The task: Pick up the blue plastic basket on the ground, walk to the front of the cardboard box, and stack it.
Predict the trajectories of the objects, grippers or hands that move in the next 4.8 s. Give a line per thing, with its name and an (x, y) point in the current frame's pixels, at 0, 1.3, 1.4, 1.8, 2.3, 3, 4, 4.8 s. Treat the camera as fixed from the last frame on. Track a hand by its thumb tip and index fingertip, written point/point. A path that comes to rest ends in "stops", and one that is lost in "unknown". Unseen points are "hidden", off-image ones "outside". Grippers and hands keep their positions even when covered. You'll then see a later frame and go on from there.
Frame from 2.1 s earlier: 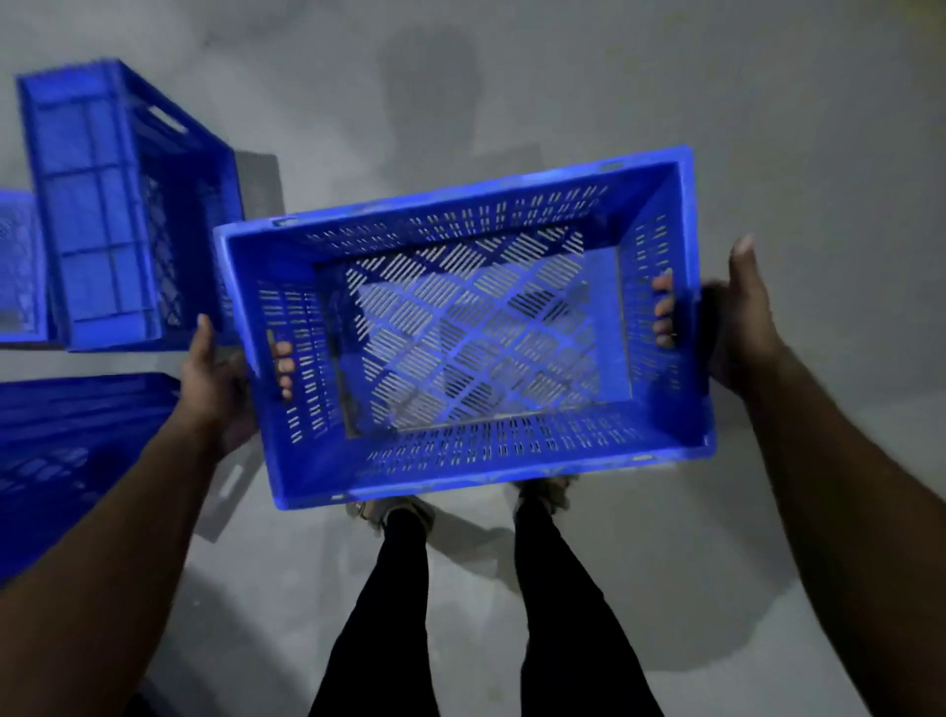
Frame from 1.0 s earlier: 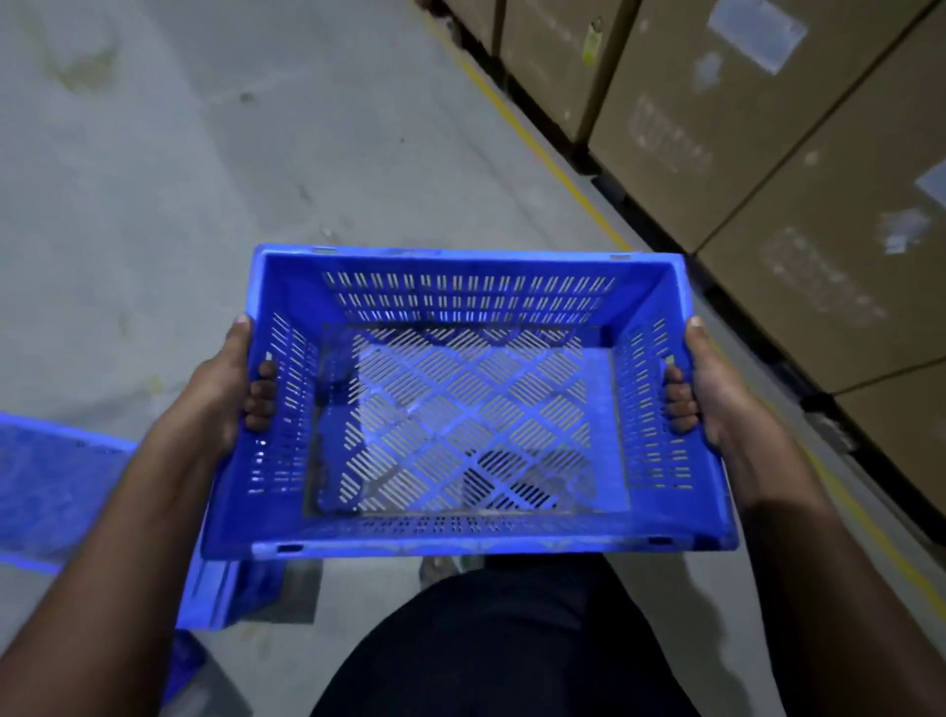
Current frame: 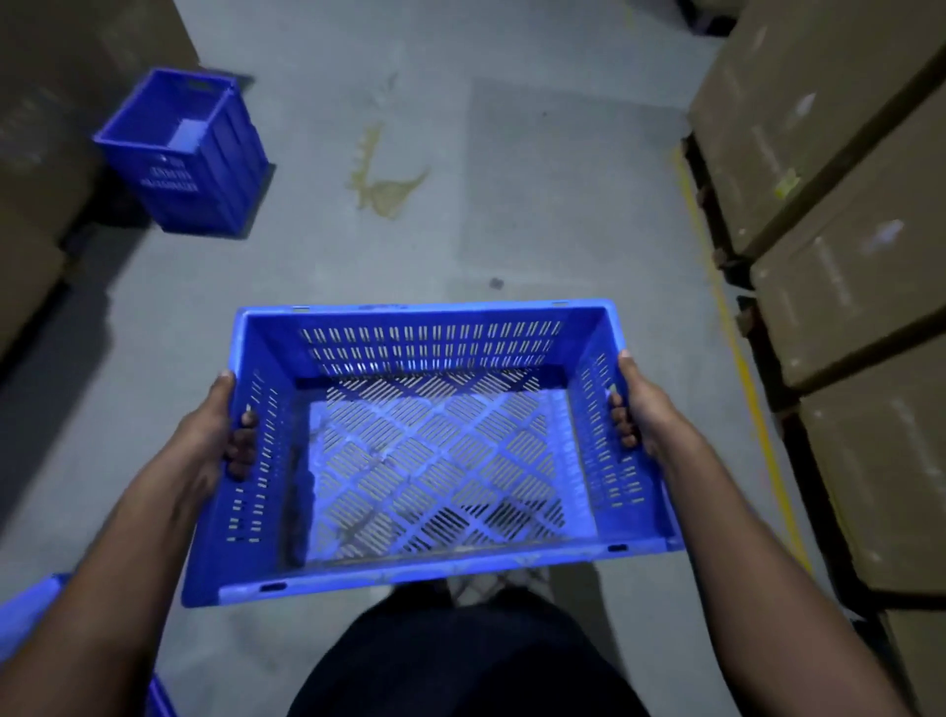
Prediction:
blue perforated plastic basket: (433, 451) (246, 66) (229, 59) (182, 71) (153, 114) (137, 98) (140, 100) (145, 100)
left hand: (230, 365)/(243, 418) outside/(116, 2) outside (61, 16)/(80, 21) (68, 80)/(56, 80) (142, 65)/(117, 77) (171, 69)/(133, 73) (177, 82)/(140, 82)
right hand: (621, 348)/(617, 397) outside outside outside (145, 13)/(137, 14) (170, 43)/(154, 44) (188, 60)/(166, 47) (198, 61)/(179, 52)

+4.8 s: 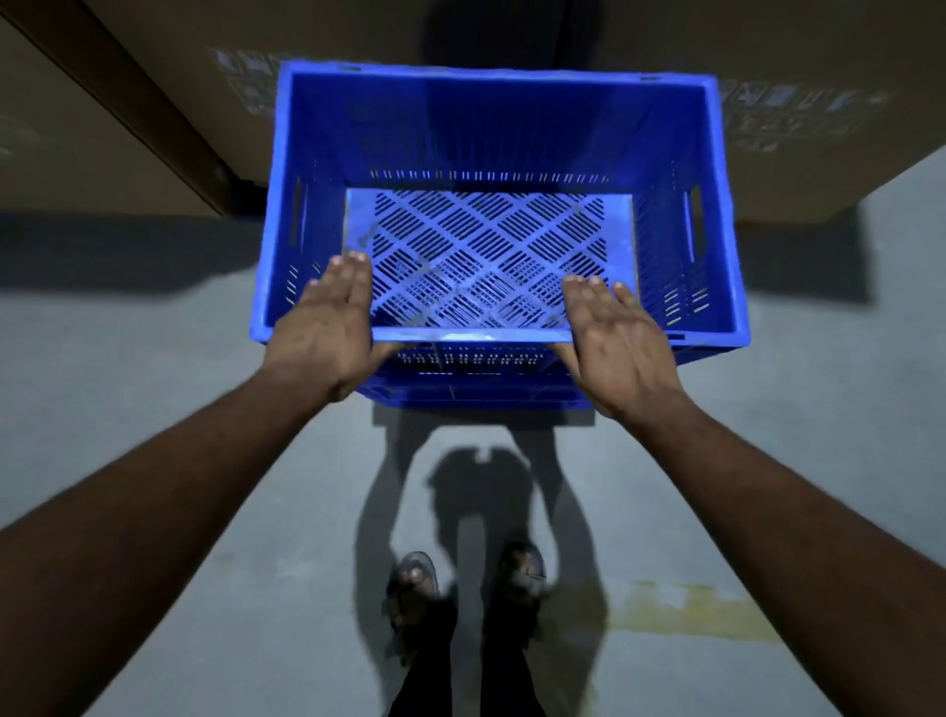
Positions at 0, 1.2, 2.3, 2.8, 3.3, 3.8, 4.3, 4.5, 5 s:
blue perforated plastic basket: (495, 222) (501, 231) (516, 236) (516, 236) hidden hidden hidden hidden hidden
left hand: (403, 334)/(358, 254) (391, 320)/(352, 241) outside unknown
right hand: (558, 341)/(579, 282) (545, 347)/(574, 287) (274, 701)/(358, 485) outside unknown

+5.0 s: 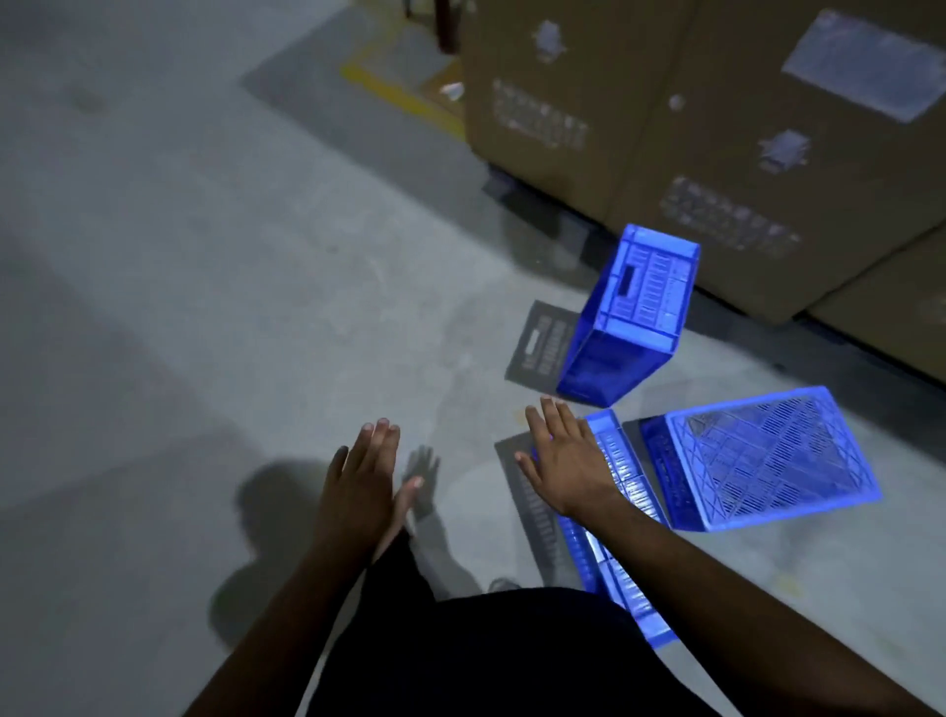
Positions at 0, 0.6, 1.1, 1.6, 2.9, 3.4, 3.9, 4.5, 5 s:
blue perforated plastic basket: (628, 315) (628, 315) (628, 315) (639, 317) (570, 273) (617, 252) (603, 232) (475, 294) (324, 439)
left hand: (417, 480)/(395, 441) (518, 237)/(542, 218) (610, 233)/(640, 240) (612, 283)/(628, 286) (616, 176)/(598, 209) (678, 103)/(655, 147) (777, 62)/(724, 108) (655, 228)/(637, 218) (528, 463)/(514, 406)
right hand: (520, 449)/(535, 411) (568, 285)/(604, 293) (597, 263)/(625, 290) (573, 257)/(583, 284) (463, 314)/(467, 308) (485, 317)/(501, 295) (470, 290)/(490, 258) (259, 269)/(285, 256) outside/(67, 389)

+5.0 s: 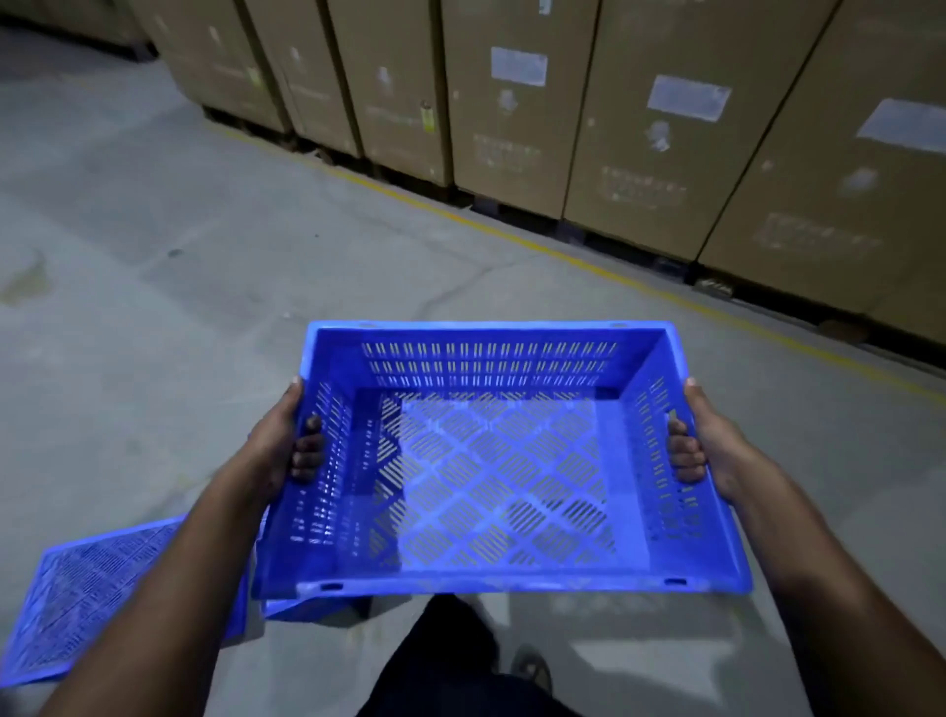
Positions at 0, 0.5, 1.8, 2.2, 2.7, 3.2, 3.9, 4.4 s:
blue perforated plastic basket: (500, 461) (400, 274) outside outside outside outside outside outside
left hand: (301, 378)/(306, 427) (253, 250)/(270, 284) outside outside outside outside outside outside
right hand: (685, 378)/(683, 432) (516, 193)/(524, 229) (13, 92)/(30, 106) outside outside outside outside outside

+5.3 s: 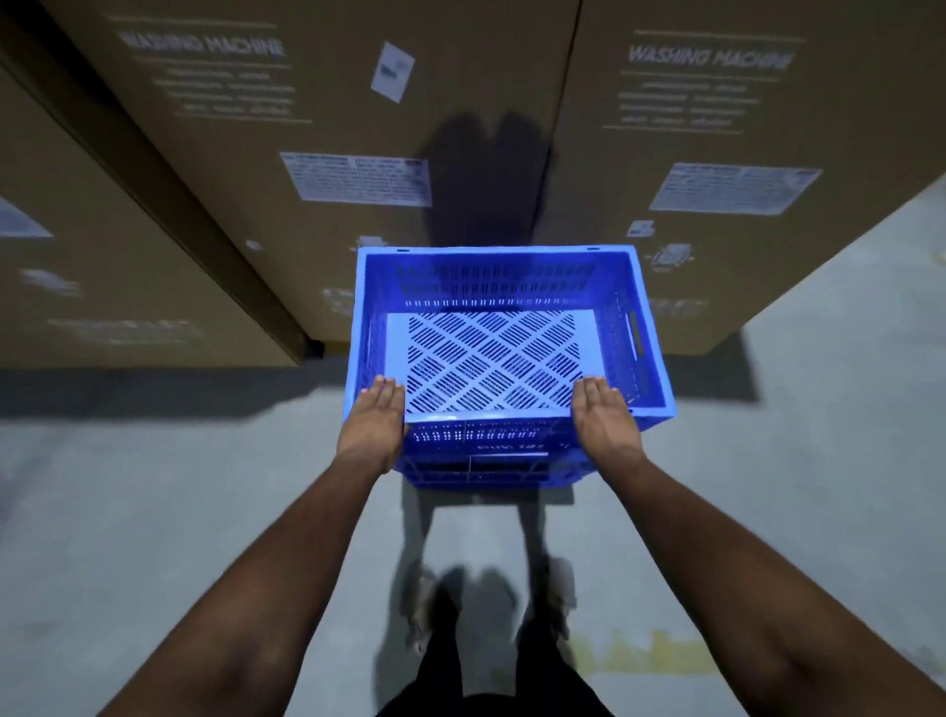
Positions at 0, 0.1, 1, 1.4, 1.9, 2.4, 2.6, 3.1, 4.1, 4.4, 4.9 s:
blue perforated plastic basket: (500, 343) (498, 340) (506, 343) (508, 353) (509, 354) (513, 354) (512, 357) (512, 357) hidden hidden hidden
left hand: (398, 418)/(395, 378) (399, 423)/(396, 384) (396, 428)/(400, 383) (386, 431)/(390, 385) (391, 442)/(396, 387) (424, 444)/(401, 398) (423, 477)/(399, 417) (400, 495)/(388, 438) outside outside outside
right hand: (595, 415)/(591, 384) (595, 403)/(589, 372) (604, 414)/(601, 378) (599, 432)/(591, 395) (608, 436)/(598, 394) (622, 455)/(598, 404) (616, 470)/(598, 404) (490, 509)/(479, 444) outside outside outside

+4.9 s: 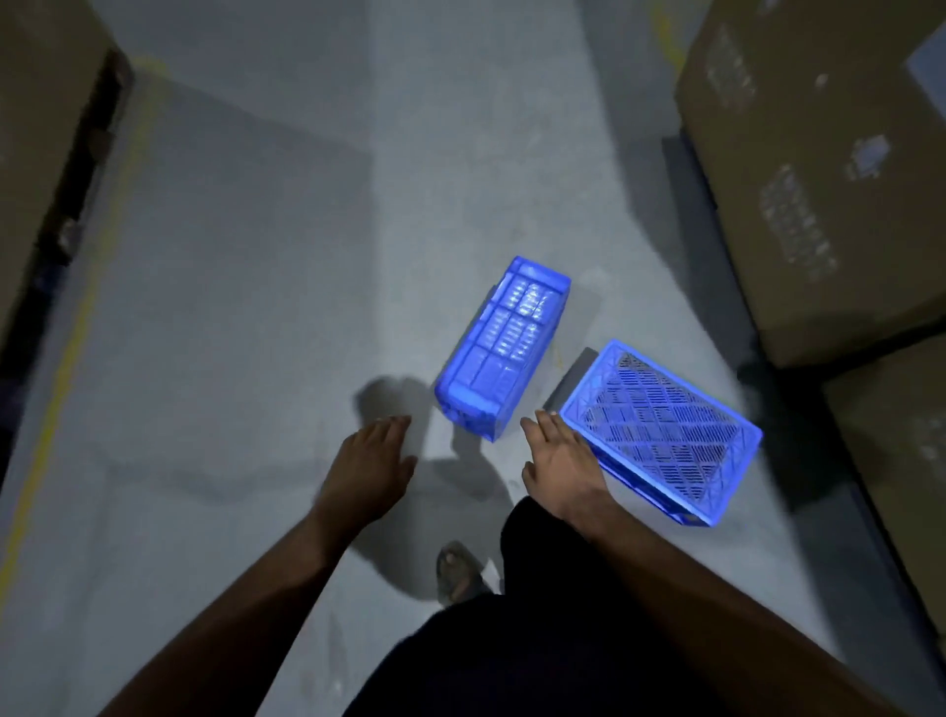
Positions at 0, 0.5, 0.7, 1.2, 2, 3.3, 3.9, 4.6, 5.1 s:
blue perforated plastic basket: (503, 347) (503, 347) (503, 347) (503, 347) (532, 358) (507, 362) (505, 338) (452, 380) (534, 672)
left hand: (412, 464)/(402, 433) (443, 285)/(463, 267) (450, 258)/(473, 254) (472, 280)/(492, 285) (517, 295)/(540, 304) (529, 295)/(530, 292) (566, 248)/(540, 263) (620, 287)/(580, 267) outside/(783, 627)
right hand: (529, 466)/(529, 421) (513, 325)/(535, 308) (494, 298)/(522, 300) (470, 295)/(487, 306) (527, 334)/(542, 335) (491, 397)/(482, 414) (509, 416)/(495, 397) (325, 568)/(306, 513) outside

